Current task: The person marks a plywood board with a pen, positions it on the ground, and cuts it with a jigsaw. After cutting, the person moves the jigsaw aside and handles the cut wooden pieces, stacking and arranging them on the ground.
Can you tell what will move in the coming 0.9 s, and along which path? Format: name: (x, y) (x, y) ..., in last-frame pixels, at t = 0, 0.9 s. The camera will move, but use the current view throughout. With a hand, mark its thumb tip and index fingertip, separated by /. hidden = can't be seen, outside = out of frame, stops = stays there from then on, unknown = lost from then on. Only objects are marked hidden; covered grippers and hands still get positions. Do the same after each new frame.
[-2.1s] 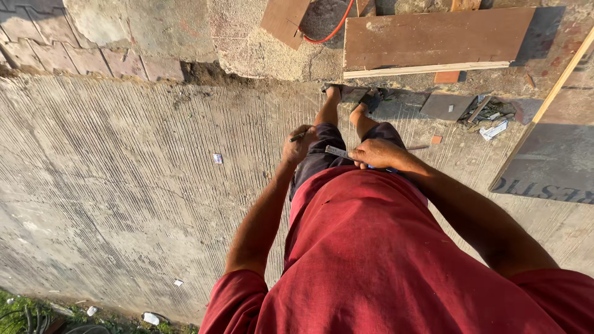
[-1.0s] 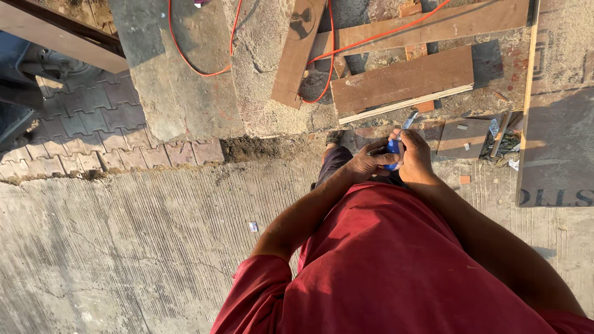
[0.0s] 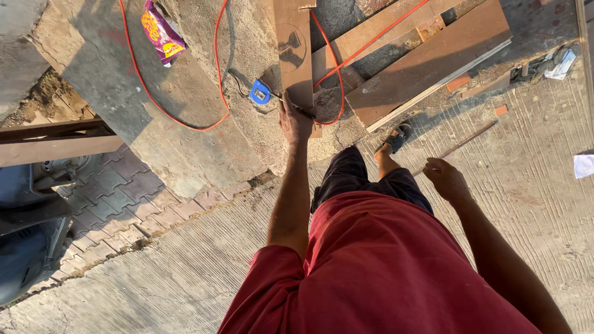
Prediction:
dark marker pen: (297, 108) (343, 129)
notched plywood piece with dark mark: (294, 48) (468, 64)
left hand: (318, 103)/(281, 81) (357, 146)/(352, 102)
right hand: (422, 167)/(427, 157) (407, 114)/(426, 85)

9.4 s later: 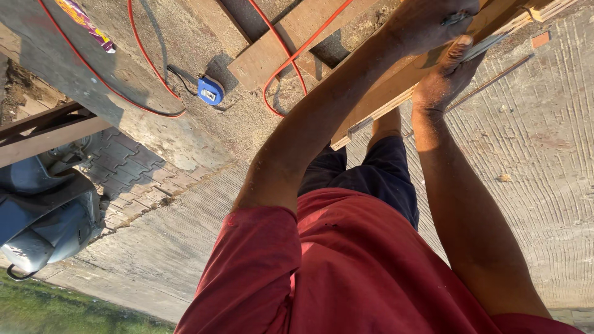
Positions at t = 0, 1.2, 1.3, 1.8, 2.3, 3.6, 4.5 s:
dark marker pen: hidden hidden (387, 66) (280, 126) (271, 153) (335, 177) (336, 179)
notched plywood piece with dark mark: (432, 61) (440, 57) (442, 55) (461, 53) (554, 128) (542, 142) (530, 143)
right hand: (467, 42)/(477, 29) (465, 38)/(479, 24) (466, 37)/(480, 25) (473, 50)/(482, 29) (563, 138)/(589, 117) (532, 144)/(549, 137) (523, 148)/(537, 141)

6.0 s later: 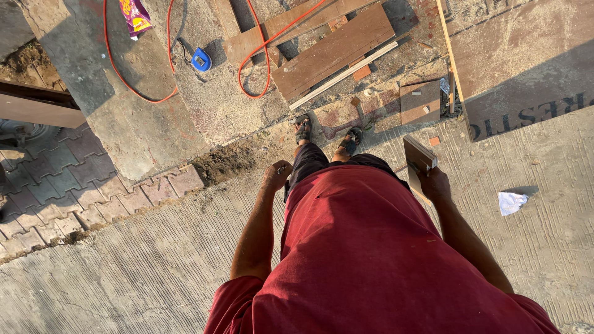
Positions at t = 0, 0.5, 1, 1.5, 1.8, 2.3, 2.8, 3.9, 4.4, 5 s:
dark marker pen: (281, 170) (281, 168) (286, 171) (270, 132) (261, 84) outside stops
notched plywood piece with dark mark: (419, 165) (421, 165) (419, 170) (415, 171) (404, 165) (400, 176) (420, 184) (429, 99) (418, 116) (420, 95)
left hand: (295, 165)/(292, 163) (294, 163)/(292, 161) (294, 163)/(295, 160) (281, 127)/(279, 122) (269, 85)/(270, 73) (313, 76)/(313, 45) (322, 96)/(316, 50) (342, 140)/(334, 127) (321, 131)/(317, 128) (311, 127)/(306, 121)
right hand: (414, 167)/(425, 170) (415, 167)/(426, 166) (415, 171)/(427, 170) (408, 170)/(419, 171) (398, 166)/(410, 170) (393, 174)/(403, 183) (413, 180)/(424, 190) (430, 110)/(432, 105) (418, 124)/(427, 126) (418, 104)/(421, 98)

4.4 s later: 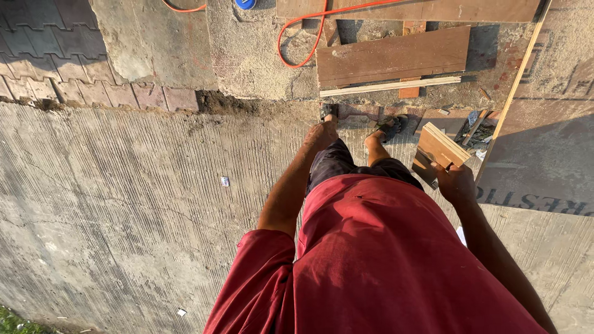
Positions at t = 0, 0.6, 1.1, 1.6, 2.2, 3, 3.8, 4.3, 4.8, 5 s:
notched plywood piece with dark mark: (439, 155) (453, 141) (512, 108) (566, 19) stops
rectangular brown plywood board: (393, 58) (393, 58) (393, 58) (393, 58) (401, 58) (481, 168) (517, 241) outside outside outside
left hand: (342, 130)/(339, 123) (334, 121)/(331, 110) (334, 134)/(329, 120) (326, 107)/(322, 93) (352, 86)/(366, 37) (395, 178)/(414, 145) (424, 230)/(443, 209) (494, 246)/(521, 223) (523, 195)/(564, 163) (545, 161)/outside
right hand: (435, 164)/(442, 167) (447, 150)/(452, 143) (521, 91)/(524, 82) (572, 19)/outside (444, 212)/(450, 202) (453, 224)/(460, 214) (517, 240)/(534, 220) outside outside outside

